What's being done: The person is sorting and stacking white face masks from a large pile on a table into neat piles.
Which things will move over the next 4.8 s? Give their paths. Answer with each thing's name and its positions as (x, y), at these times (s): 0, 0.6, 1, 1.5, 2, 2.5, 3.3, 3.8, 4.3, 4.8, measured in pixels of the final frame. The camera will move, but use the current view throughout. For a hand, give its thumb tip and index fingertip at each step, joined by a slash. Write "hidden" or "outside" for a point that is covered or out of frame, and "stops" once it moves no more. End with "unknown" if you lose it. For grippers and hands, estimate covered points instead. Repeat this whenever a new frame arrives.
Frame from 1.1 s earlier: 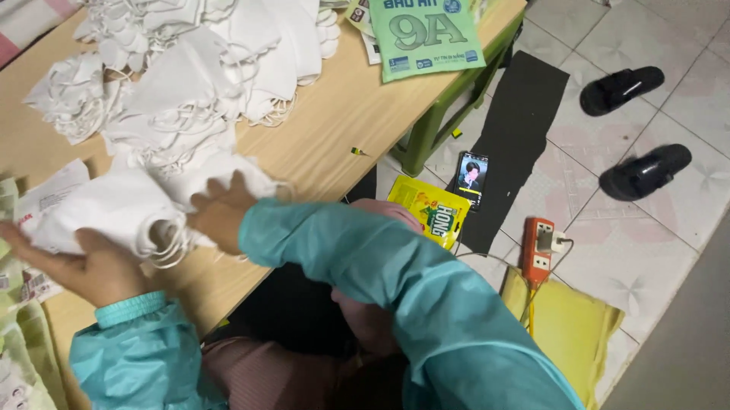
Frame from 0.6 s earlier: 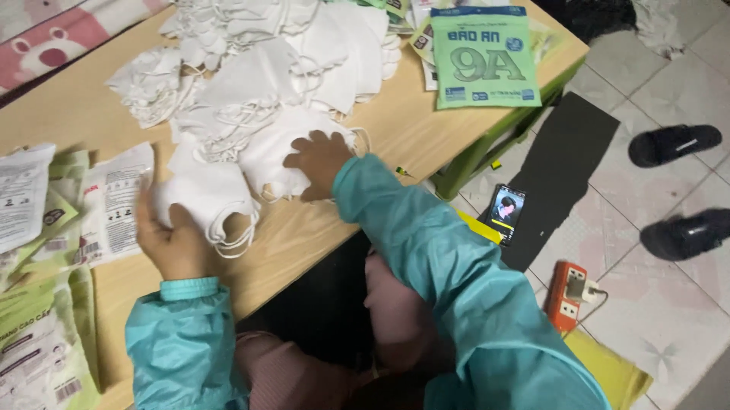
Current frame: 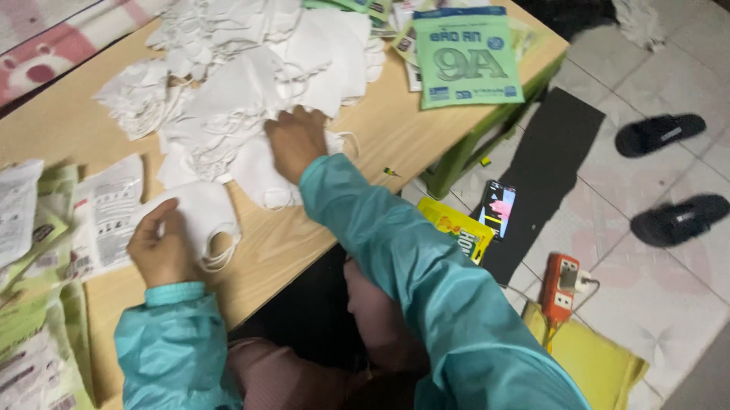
small stack of white face masks: (194, 219) (214, 224) (213, 211) (213, 212) (214, 215) (211, 214) (212, 219) (214, 214) (209, 213) (227, 223)
white folded face mask: (268, 163) (223, 200) hidden hidden hidden hidden hidden hidden hidden hidden
white folded face mask: hidden hidden hidden hidden (284, 157) (217, 202) hidden hidden hidden hidden
white folded face mask: hidden hidden hidden hidden hidden hidden (282, 151) (216, 203) hidden hidden
left hand: (171, 217)/(174, 202) (189, 206)/(186, 208) (181, 216)/(171, 196) (178, 220)/(180, 201) (181, 217)/(183, 202) (193, 202)/(189, 197) (181, 218)/(184, 203) (204, 208)/(206, 210) (176, 217)/(157, 194) (190, 222)/(193, 206)
right hand: (283, 146)/(273, 136) (226, 168)/(233, 161) (282, 162)/(286, 137) (277, 202)/(275, 153) (291, 161)/(284, 159) (210, 242)/(202, 222) (285, 165)/(298, 176) (209, 239)/(214, 227) (301, 191)/(287, 193) (302, 177)/(295, 178)

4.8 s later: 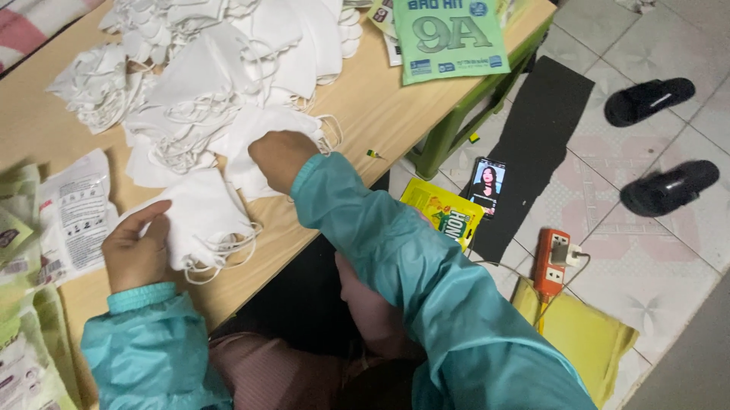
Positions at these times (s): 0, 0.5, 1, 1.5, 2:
small stack of white face masks: (203, 219) (186, 225) (202, 217) (209, 220) (192, 228)
white folded face mask: (262, 139) (180, 211) hidden hidden hidden
white folded face mask: hidden hidden (262, 138) (252, 138) (184, 210)
left hand: (163, 221)/(164, 204) (168, 210)/(168, 207) (169, 216)/(165, 194) (163, 200)/(176, 207) (162, 211)/(169, 217)
right hand: (281, 165)/(273, 167) (185, 235)/(185, 199) (280, 162)/(283, 163) (221, 135)/(230, 141) (203, 205)/(190, 197)

